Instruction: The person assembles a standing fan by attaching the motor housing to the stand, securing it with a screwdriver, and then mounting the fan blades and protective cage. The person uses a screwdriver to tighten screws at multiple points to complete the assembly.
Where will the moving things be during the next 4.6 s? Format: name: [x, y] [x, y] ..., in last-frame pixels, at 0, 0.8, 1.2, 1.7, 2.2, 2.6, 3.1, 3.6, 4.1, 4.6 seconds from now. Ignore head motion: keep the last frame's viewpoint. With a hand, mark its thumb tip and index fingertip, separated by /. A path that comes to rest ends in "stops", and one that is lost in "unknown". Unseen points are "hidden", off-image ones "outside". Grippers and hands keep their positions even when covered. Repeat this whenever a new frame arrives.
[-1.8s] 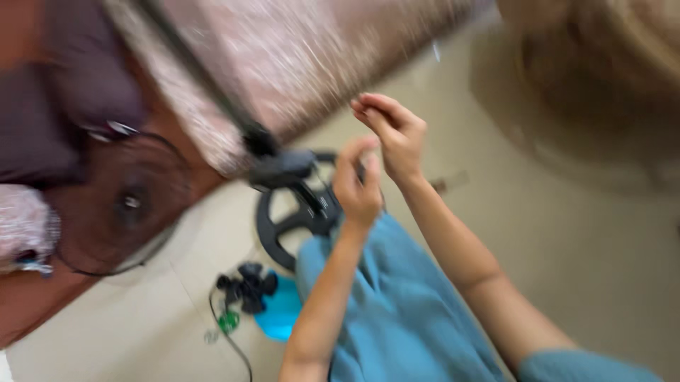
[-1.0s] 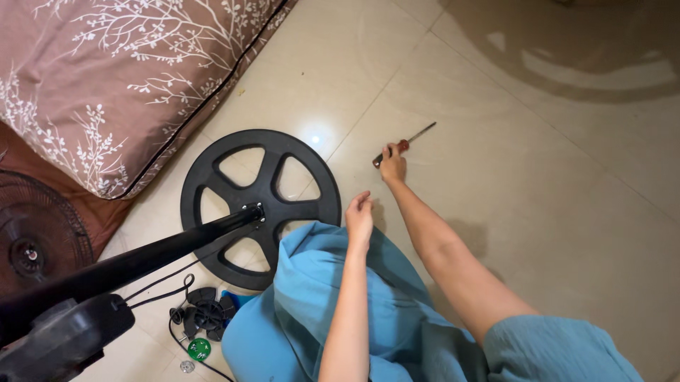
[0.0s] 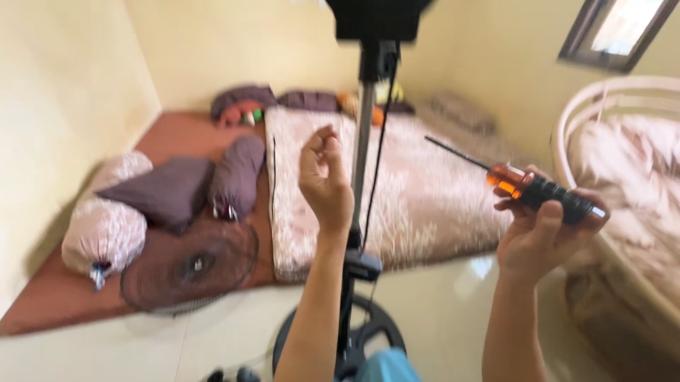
orange and black screwdriver: [531, 189] [461, 156] [459, 146] [491, 168] [460, 258] [451, 306] [427, 305] [436, 288] [459, 199] [395, 151]
left hand: [333, 146]/[332, 132] [374, 106]/[361, 92] [376, 101]/[374, 90] [351, 123]/[336, 108] [321, 289]/[316, 282] [401, 357]/[401, 355] outside [418, 337]/[417, 334] [365, 211]/[368, 208] [361, 156]/[360, 145]
right hand: [550, 207]/[577, 197] [490, 179]/[528, 172] [494, 175]/[537, 167] [533, 197]/[550, 176] [508, 271]/[485, 275] [443, 333]/[447, 331] [419, 327]/[425, 330] [424, 310]/[428, 311] [439, 199]/[444, 194] [375, 154]/[380, 150]

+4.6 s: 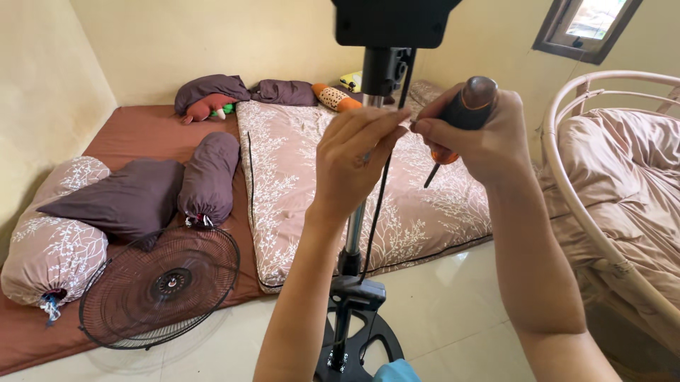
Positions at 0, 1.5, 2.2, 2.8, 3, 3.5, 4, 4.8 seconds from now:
orange and black screwdriver: [459, 119] [429, 67] [432, 68] [480, 121] [532, 118] [526, 119] [523, 122] [520, 124]
left hand: [399, 129]/[401, 110] [381, 90]/[360, 55] [389, 88]/[388, 69] [384, 88]/[386, 78] [384, 87]/[383, 79] [394, 89]/[393, 79] [396, 92]/[393, 83] [394, 97]/[392, 88]
right hand: [419, 126]/[427, 119] [396, 82]/[414, 68] [393, 82]/[411, 72] [491, 120]/[501, 101] [565, 126]/[567, 114] [568, 130]/[559, 120] stops

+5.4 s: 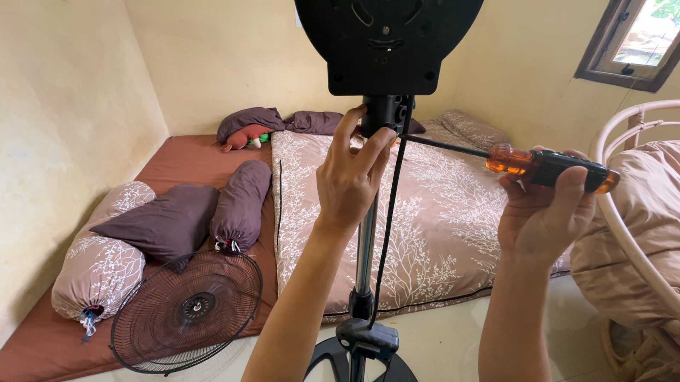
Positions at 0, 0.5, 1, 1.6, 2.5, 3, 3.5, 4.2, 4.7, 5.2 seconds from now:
orange and black screwdriver: [529, 166] [538, 156] [547, 159] [550, 151] [529, 150] [502, 176] [546, 177] [602, 149] [603, 126] [589, 152]
black fan motor housing: [386, 40] [377, 34] [365, 42] [366, 27] [369, 11] outside outside outside outside [410, 7]
left hand: [391, 141]/[386, 133] [384, 139]/[375, 128] [368, 134]/[362, 121] [367, 130]/[333, 104] [373, 135]/[343, 107] [370, 128]/[338, 99] [379, 138]/[349, 107] [397, 136]/[366, 101] [401, 139]/[373, 110] [404, 141]/[375, 109]
right hand: [582, 172]/[566, 160] [569, 171]/[604, 155] [583, 187]/[606, 168] [598, 180]/[621, 164] [581, 178]/[607, 157] [544, 203]/[607, 172] [635, 195]/[673, 177] outside [673, 127]/outside [638, 147]/[660, 134]

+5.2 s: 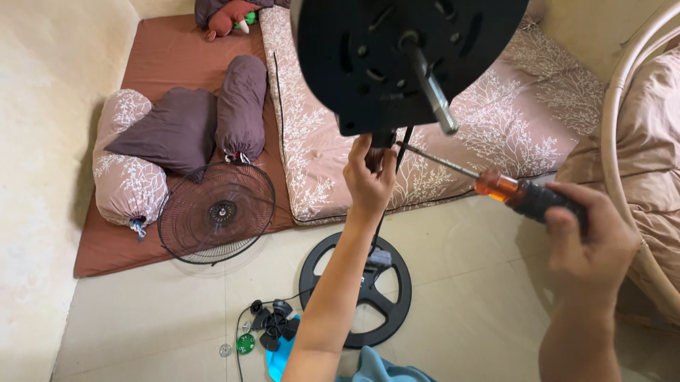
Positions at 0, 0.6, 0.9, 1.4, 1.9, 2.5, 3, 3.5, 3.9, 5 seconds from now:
orange and black screwdriver: [518, 194] [519, 163] [511, 185] [510, 184] [508, 185] [512, 189] [501, 200] [516, 186] [510, 192] [510, 171]
black fan motor housing: [404, 53] [394, 54] [393, 54] [401, 31] [398, 16] [401, 17] [411, 23] [406, 26] [415, 39] [409, 25]
left hand: [391, 146]/[367, 128] [355, 122]/[368, 109] [355, 123]/[360, 107] [354, 122]/[370, 122] [362, 128]/[372, 124] [362, 130]/[369, 125] [367, 139]/[370, 127] [372, 155]/[364, 129] [374, 152]/[378, 136] [368, 141]/[369, 124]
right hand: [547, 201]/[565, 192] [541, 182]/[554, 155] [529, 209]/[556, 182] [528, 212]/[547, 177] [518, 203]/[543, 169] [530, 206]/[539, 169] [523, 204]/[528, 182] [535, 224]/[537, 179] [518, 214]/[500, 192] [531, 175]/[518, 168]

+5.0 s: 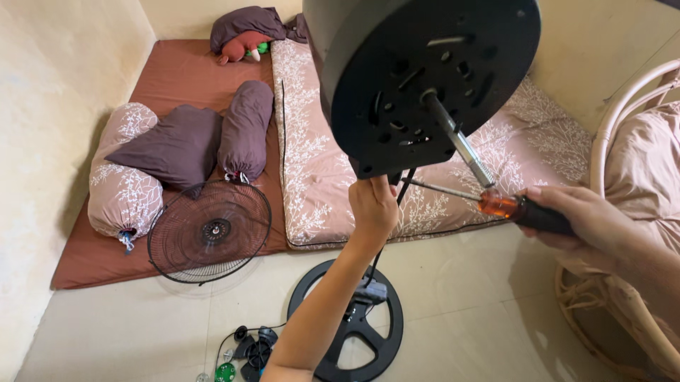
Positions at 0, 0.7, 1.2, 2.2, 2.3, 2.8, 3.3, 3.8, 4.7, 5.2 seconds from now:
orange and black screwdriver: [515, 208] [519, 220] [465, 267] outside [281, 379] [229, 360] [232, 351] [257, 342] [290, 369] outside
black fan motor housing: [425, 74] [433, 80] [430, 88] hidden hidden hidden hidden hidden hidden hidden
bolt with round metal head: [227, 354] [227, 354] [227, 354] [227, 354] [227, 354] [225, 374] [227, 364] [242, 356] [271, 371] outside
small silver metal disc: [203, 378] [203, 378] [203, 378] [203, 378] [203, 378] [203, 378] [203, 378] outside hidden hidden
left hand: [381, 172]/[384, 156] [387, 175]/[385, 154] [358, 229]/[363, 217] outside outside outside outside outside outside outside
right hand: [535, 212]/[523, 206] [525, 217]/[523, 234] [474, 283]/[460, 260] outside outside [222, 372]/[233, 361] [227, 364]/[231, 358] [248, 353]/[250, 352] [279, 367]/[281, 366] outside

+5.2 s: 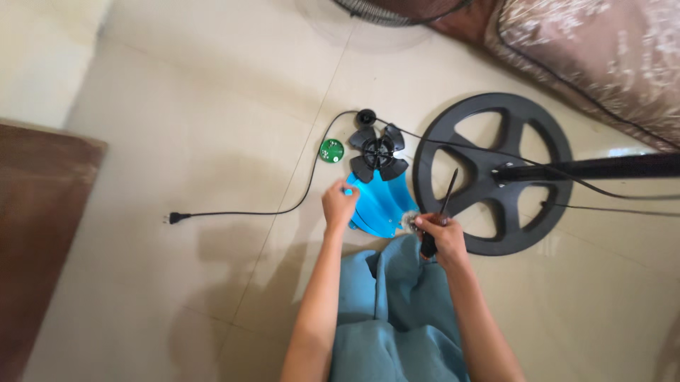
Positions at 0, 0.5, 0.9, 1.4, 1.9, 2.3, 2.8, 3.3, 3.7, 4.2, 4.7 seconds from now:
orange and black screwdriver: [436, 225] [568, 348] outside hidden hidden hidden hidden hidden hidden hidden hidden
bolt with round metal head: [410, 222] [543, 365] hidden hidden hidden hidden hidden hidden hidden hidden hidden
small silver metal disc: hidden [454, 361] outside hidden hidden hidden hidden hidden hidden hidden hidden
left hand: [356, 187]/[351, 187] [451, 292]/[453, 281] outside unknown
right hand: [418, 220]/[418, 220] [543, 340]/[540, 322] outside unknown

